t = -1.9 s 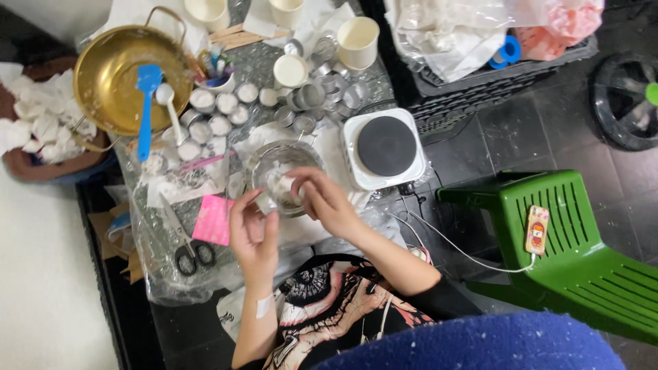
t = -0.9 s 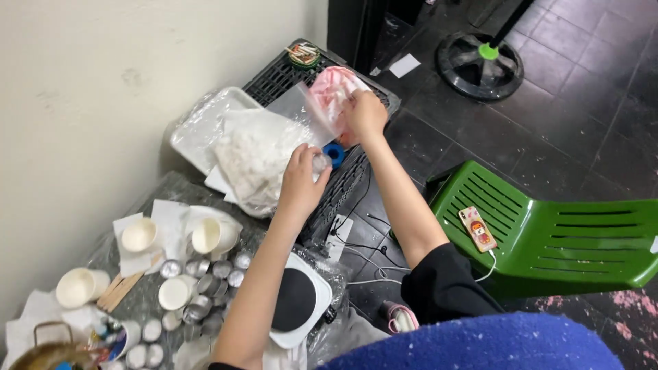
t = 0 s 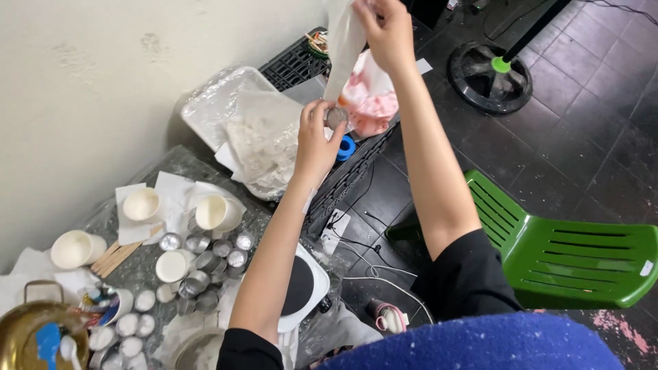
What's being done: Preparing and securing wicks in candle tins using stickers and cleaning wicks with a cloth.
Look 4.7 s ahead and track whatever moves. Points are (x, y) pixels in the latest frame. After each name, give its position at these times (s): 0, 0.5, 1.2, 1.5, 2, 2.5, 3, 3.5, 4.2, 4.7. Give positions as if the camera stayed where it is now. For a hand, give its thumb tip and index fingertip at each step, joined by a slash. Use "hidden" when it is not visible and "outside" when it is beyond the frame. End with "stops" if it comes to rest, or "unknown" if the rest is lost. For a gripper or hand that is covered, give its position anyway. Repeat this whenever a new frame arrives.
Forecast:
small silver candle tin: (336, 118) (260, 262) hidden hidden hidden hidden outside (253, 294) stops
white tissue: (344, 43) (239, 200) outside outside outside outside (264, 330) (308, 282) (265, 318) (220, 352)
thin metal pick tool: hidden hidden hidden hidden (246, 342) (278, 328) (313, 311) (354, 293) (304, 313) hidden
left hand: (344, 124)/(332, 104) (229, 228)/(241, 213) outside/(212, 367) outside outside outside outside (261, 305)/(232, 283) outside outside
right hand: (356, 6)/outside (240, 271)/(227, 266) outside outside outside/(215, 363) outside (270, 322)/(267, 313) (319, 282)/(314, 277) (276, 314)/(272, 312) (234, 355)/(225, 349)

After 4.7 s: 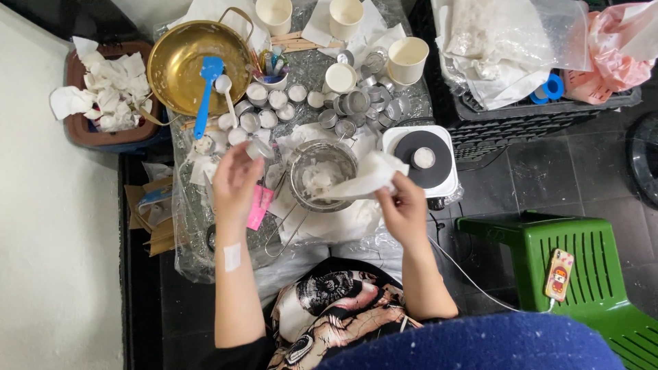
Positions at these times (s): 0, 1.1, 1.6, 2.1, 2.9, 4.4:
small silver candle tin: (259, 149) (305, 179) (306, 181) (310, 183) (318, 187) (315, 179)
white tissue: (368, 177) (310, 228) (309, 228) (303, 216) stops
left hand: (261, 162)/(249, 143) (301, 191)/(306, 182) (312, 206)/(298, 175) (320, 204)/(304, 179) (329, 215)/(315, 186) (326, 208)/(308, 180)
right hand: (377, 187)/(373, 178) (324, 192)/(323, 180) (337, 179)/(338, 163) (339, 194)/(335, 183) (340, 192)/(337, 184) (338, 184)/(343, 176)

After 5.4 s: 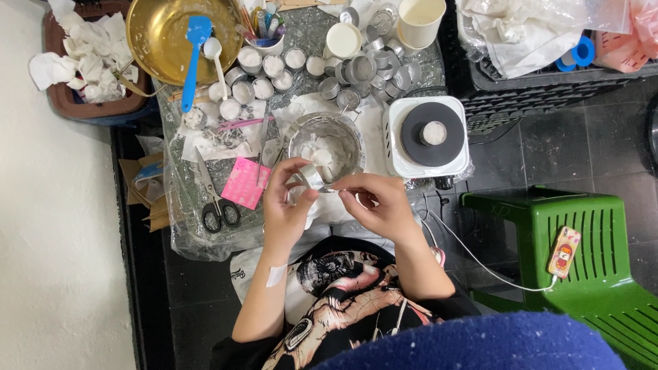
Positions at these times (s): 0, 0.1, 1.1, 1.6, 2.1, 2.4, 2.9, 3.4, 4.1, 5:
small silver candle tin: (311, 177) (312, 177) (315, 182) (315, 182) (312, 182) (317, 183) (301, 185) (296, 179) (292, 178) (300, 173)
white tissue: (311, 209) (311, 209) (319, 210) (327, 210) (328, 209) (331, 210) (319, 209) (311, 219) (312, 229) (310, 207)
thin metal pick tool: (334, 191) (333, 190) (334, 186) hidden hidden hidden hidden (341, 162) (337, 160) hidden
left hand: (319, 189)/(307, 163) (321, 190)/(308, 163) (312, 187)/(316, 169) (320, 189)/(311, 169) (319, 187)/(308, 167) (325, 190)/(313, 170) (315, 194)/(302, 171) (271, 177)/(300, 166) (271, 176)/(307, 170) (277, 173)/(297, 158)
right hand: (344, 192)/(340, 186) (343, 193)/(339, 187) (342, 188)/(340, 182) (344, 190)/(341, 182) (339, 193)/(336, 186) (351, 185)/(349, 177) (350, 173)/(351, 165) (331, 160)/(337, 158) (334, 160)/(340, 156) (327, 178)/(317, 166)

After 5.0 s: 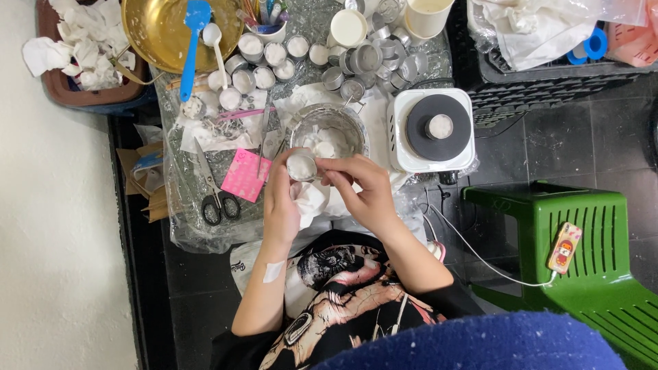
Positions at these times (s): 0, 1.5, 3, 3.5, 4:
small silver candle tin: (301, 166) (312, 182) (319, 187) stops
white tissue: (311, 201) (326, 209) (330, 210) (328, 217) (329, 217)
left hand: (277, 166)/(298, 151) (314, 182)/(316, 170) (311, 182)/(323, 175) (304, 185)/(325, 181) (308, 188)/(321, 180)
right hand: (330, 172)/(319, 161) (336, 181)/(334, 175) (340, 192)/(335, 190) (349, 188)/(348, 186) (344, 192)/(346, 188)

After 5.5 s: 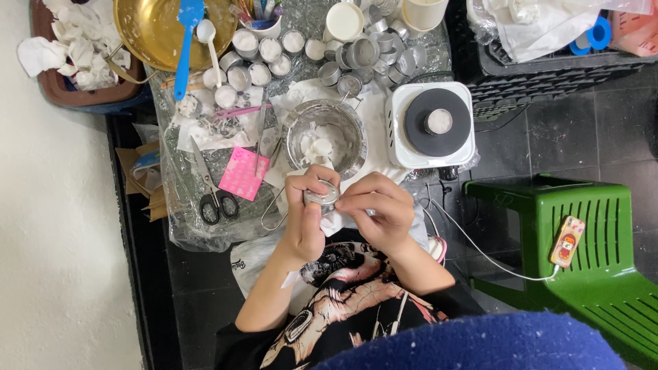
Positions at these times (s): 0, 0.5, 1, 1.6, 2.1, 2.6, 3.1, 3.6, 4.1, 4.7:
small silver candle tin: (321, 195) (318, 195) (320, 196) (317, 197) (319, 200) (322, 199) (287, 184) (294, 181) (301, 184) (308, 181)
white tissue: (331, 222) (329, 220) (330, 223) (331, 226) (333, 229) (334, 228) (309, 213) (309, 216) (314, 220) (314, 217)
left hand: (316, 204)/(320, 189) (315, 205)/(317, 187) (316, 208)/(318, 190) (304, 202)/(313, 187) (305, 203)/(316, 192) (297, 203)/(321, 186) (264, 181)/(289, 172) (270, 184)/(295, 164) (275, 180)/(310, 166) (286, 190)/(306, 159)
right hand: (338, 202)/(342, 202) (340, 199)/(342, 199) (340, 201)/(340, 202) (345, 199)/(347, 199) (342, 200)/(341, 201) (353, 194)/(357, 195) (350, 166)/(354, 161) (327, 154)/(334, 150) (333, 151)/(340, 147) (351, 159)/(336, 148)

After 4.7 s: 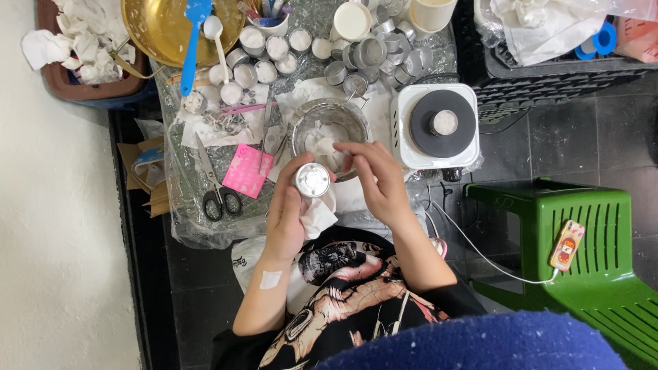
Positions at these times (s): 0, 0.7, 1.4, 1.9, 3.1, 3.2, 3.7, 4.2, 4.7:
small silver candle tin: (311, 180) (314, 187) (311, 187) (307, 193) (314, 165) (312, 171) (320, 186) (320, 198) (318, 196)
white tissue: (318, 216) (325, 216) (325, 215) (320, 221) (317, 212) (323, 212) (337, 222) (345, 221) (344, 223)
thin metal pick tool: hidden hidden hidden (344, 155) (346, 218) (344, 215) hidden hidden hidden
left hand: (290, 188)/(310, 158) (306, 193)/(317, 166) (310, 198)/(315, 166) (292, 193)/(303, 181) (307, 179)/(304, 145) (308, 184)/(303, 147) (322, 202)/(319, 162) (333, 205)/(322, 180) (330, 206)/(318, 179)
right hand: (355, 158)/(340, 147) (339, 189)/(340, 185) (359, 176)/(360, 176) (338, 157)/(342, 152) (325, 220)/(324, 211) (339, 219)/(335, 196) (338, 199)/(344, 193) (339, 203)/(342, 198) (335, 205)/(337, 199)

